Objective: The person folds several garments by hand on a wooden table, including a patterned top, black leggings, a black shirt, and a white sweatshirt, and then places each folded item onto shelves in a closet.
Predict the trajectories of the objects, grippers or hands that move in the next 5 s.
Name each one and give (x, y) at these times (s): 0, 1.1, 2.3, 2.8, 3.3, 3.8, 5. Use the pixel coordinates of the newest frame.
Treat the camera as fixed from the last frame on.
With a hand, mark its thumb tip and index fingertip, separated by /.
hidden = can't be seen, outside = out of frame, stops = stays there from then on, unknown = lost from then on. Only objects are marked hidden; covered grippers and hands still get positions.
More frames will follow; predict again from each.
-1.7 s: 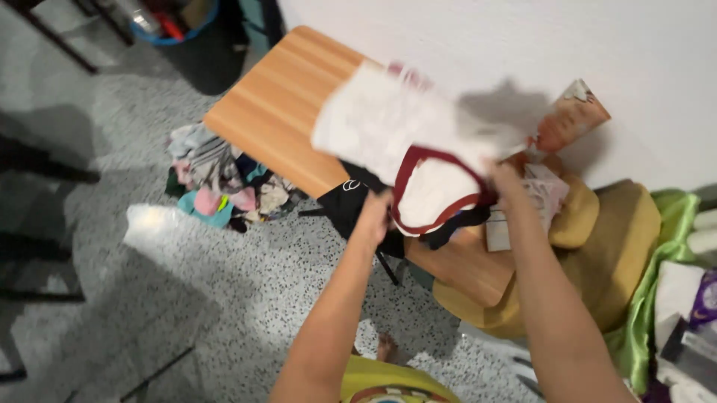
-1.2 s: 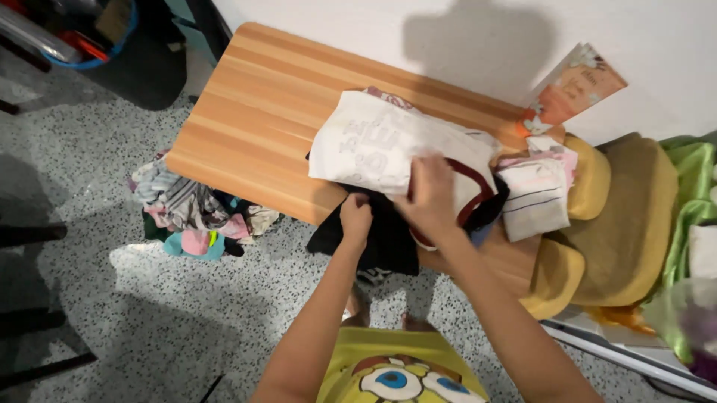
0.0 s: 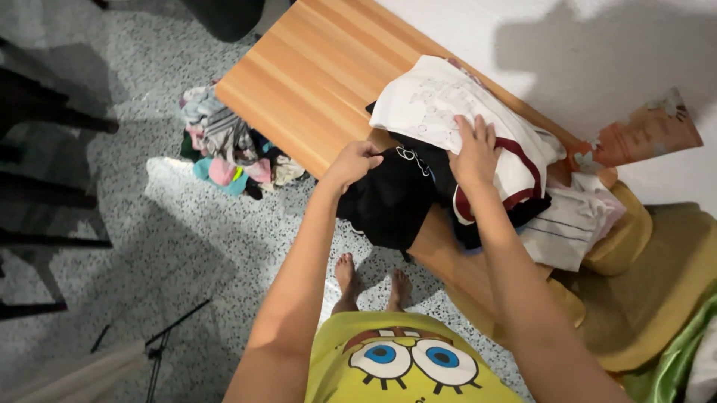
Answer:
left hand: (380, 160)/(379, 160) (235, 336)/(231, 329) outside outside outside outside outside
right hand: (449, 154)/(456, 118) (274, 316)/(251, 301) outside outside outside outside outside

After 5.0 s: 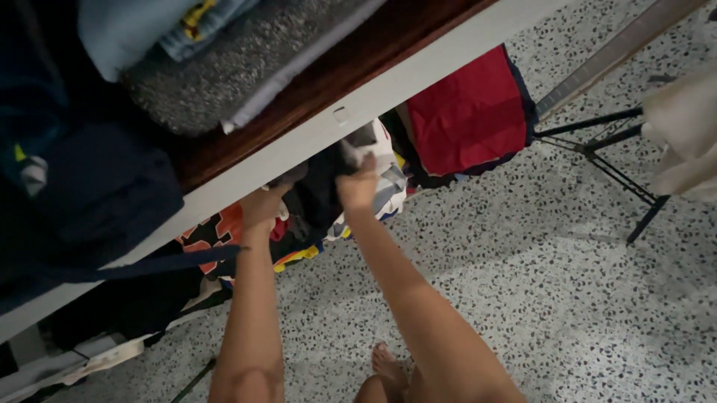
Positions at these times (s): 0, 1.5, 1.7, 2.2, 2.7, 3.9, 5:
stack of cream, red and dark folded clothes: (305, 193) (372, 212) (388, 208) (355, 249) (449, 375) hidden hidden
left hand: (288, 179)/(270, 162) (321, 202)/(312, 192) (332, 203)/(319, 195) (306, 252)/(316, 245) (380, 360)/(373, 309) unknown
right hand: (342, 177)/(367, 152) (445, 174)/(424, 166) (409, 135)/(391, 142) (390, 233)/(378, 210) outside/(522, 322) unknown

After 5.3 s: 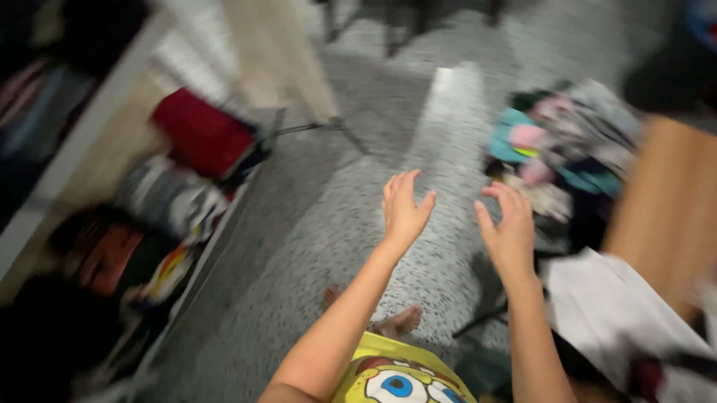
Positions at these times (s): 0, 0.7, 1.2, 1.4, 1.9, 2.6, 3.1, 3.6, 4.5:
black and orange jersey: (118, 255) (118, 255) (118, 255) (118, 255) (118, 255) (118, 258) (112, 254) (145, 236) (427, 165)
left hand: (432, 196)/(416, 173) (241, 239)/(225, 235) (202, 245)/(193, 246) (204, 234)/(196, 237) (207, 219)/(201, 224) (138, 270)/(147, 275) (160, 263)/(154, 260) (178, 280)/(187, 269) (393, 160)/(403, 150)
right hand: (480, 204)/(489, 191) (231, 242)/(231, 231) (209, 227)/(212, 219) (218, 215)/(218, 208) (204, 205)/(202, 200) (179, 246)/(179, 244) (160, 238)/(162, 248) (172, 224)/(173, 226) (443, 175)/(447, 164)

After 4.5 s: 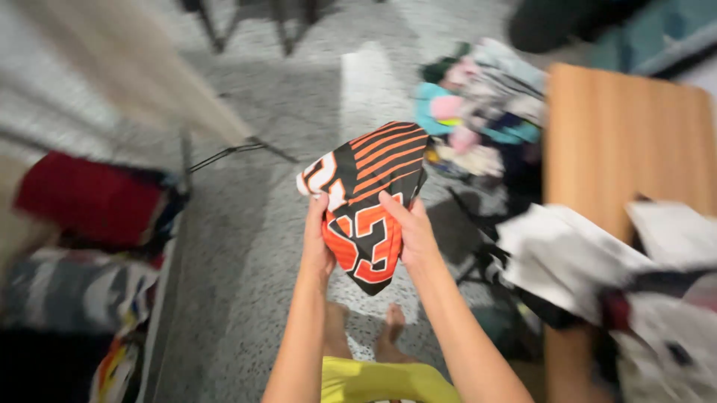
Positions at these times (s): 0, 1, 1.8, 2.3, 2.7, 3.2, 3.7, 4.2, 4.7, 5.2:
black and orange jersey: (367, 207) outside hidden hidden hidden hidden hidden hidden hidden outside
black shirt with small white logo: (15, 396) (15, 396) (15, 396) (15, 396) (15, 396) (16, 395) (70, 373) (86, 358) (267, 276) (716, 296)
left hand: (326, 198)/(333, 179) (705, 329)/outside (245, 272)/(228, 259) (148, 370)/(147, 363) (108, 373)/(112, 370) (49, 395)/outside (150, 369)/(145, 358) (99, 384)/(75, 387) (268, 277)/(242, 246) (663, 286)/(664, 233)
right hand: (386, 198)/(385, 181) outside (287, 227)/(286, 204) (146, 340)/(132, 332) (125, 361)/(113, 358) (128, 354)/(123, 349) (121, 327)/(118, 335) (142, 296)/(137, 304) (299, 258)/(300, 235) (671, 301)/(711, 272)

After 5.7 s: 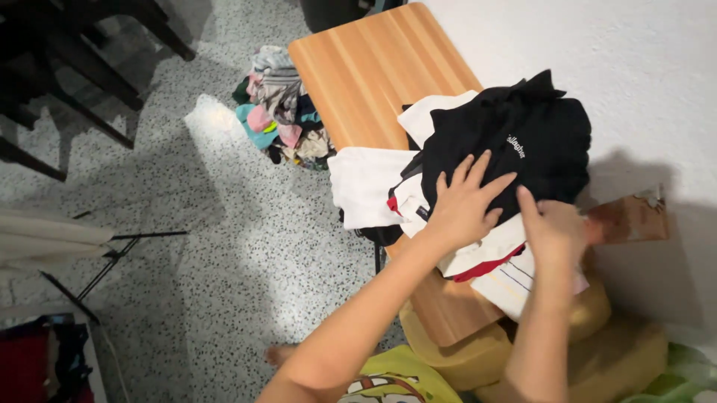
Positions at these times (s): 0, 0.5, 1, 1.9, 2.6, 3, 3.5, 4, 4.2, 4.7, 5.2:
black shirt with small white logo: (510, 151) (450, 195) hidden hidden hidden hidden hidden hidden hidden hidden hidden
left hand: (498, 216)/(515, 173) (280, 223)/(251, 199) outside outside outside outside outside outside outside outside outside
right hand: (523, 189)/(530, 213) (317, 218)/(322, 209) outside outside outside outside outside outside outside outside outside

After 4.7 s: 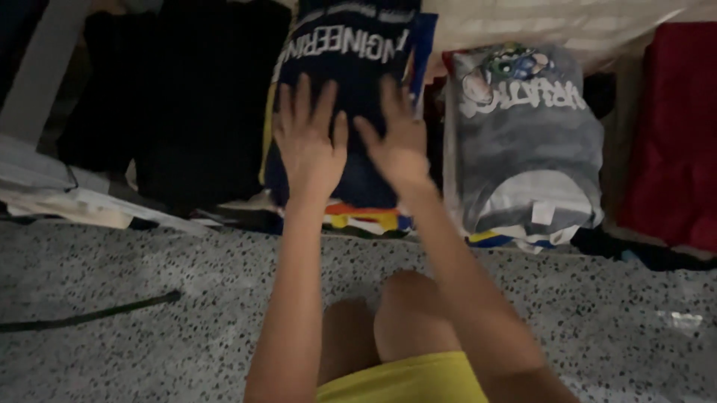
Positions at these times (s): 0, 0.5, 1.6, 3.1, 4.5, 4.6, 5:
folded stack topped by navy ENGINEERING shirt: (342, 112) (358, 114) stops
folded clothes topped by grey graphic T-shirt: (523, 140) (523, 140) (541, 98) (523, 97) (546, 103) (535, 107) (549, 86)
left hand: (337, 114)/(324, 82) (365, 125)/(350, 96) (453, 200)/(454, 191) (471, 138)/(462, 134) (503, 120)/(512, 112) (498, 126)/(509, 115) (476, 154)/(481, 144)
right hand: (361, 123)/(388, 80) (458, 213)/(492, 157) (599, 114)/(600, 96) (590, 133)/(583, 122) (571, 143)/(592, 101) (538, 169)/(578, 104) (569, 123)/(611, 82)

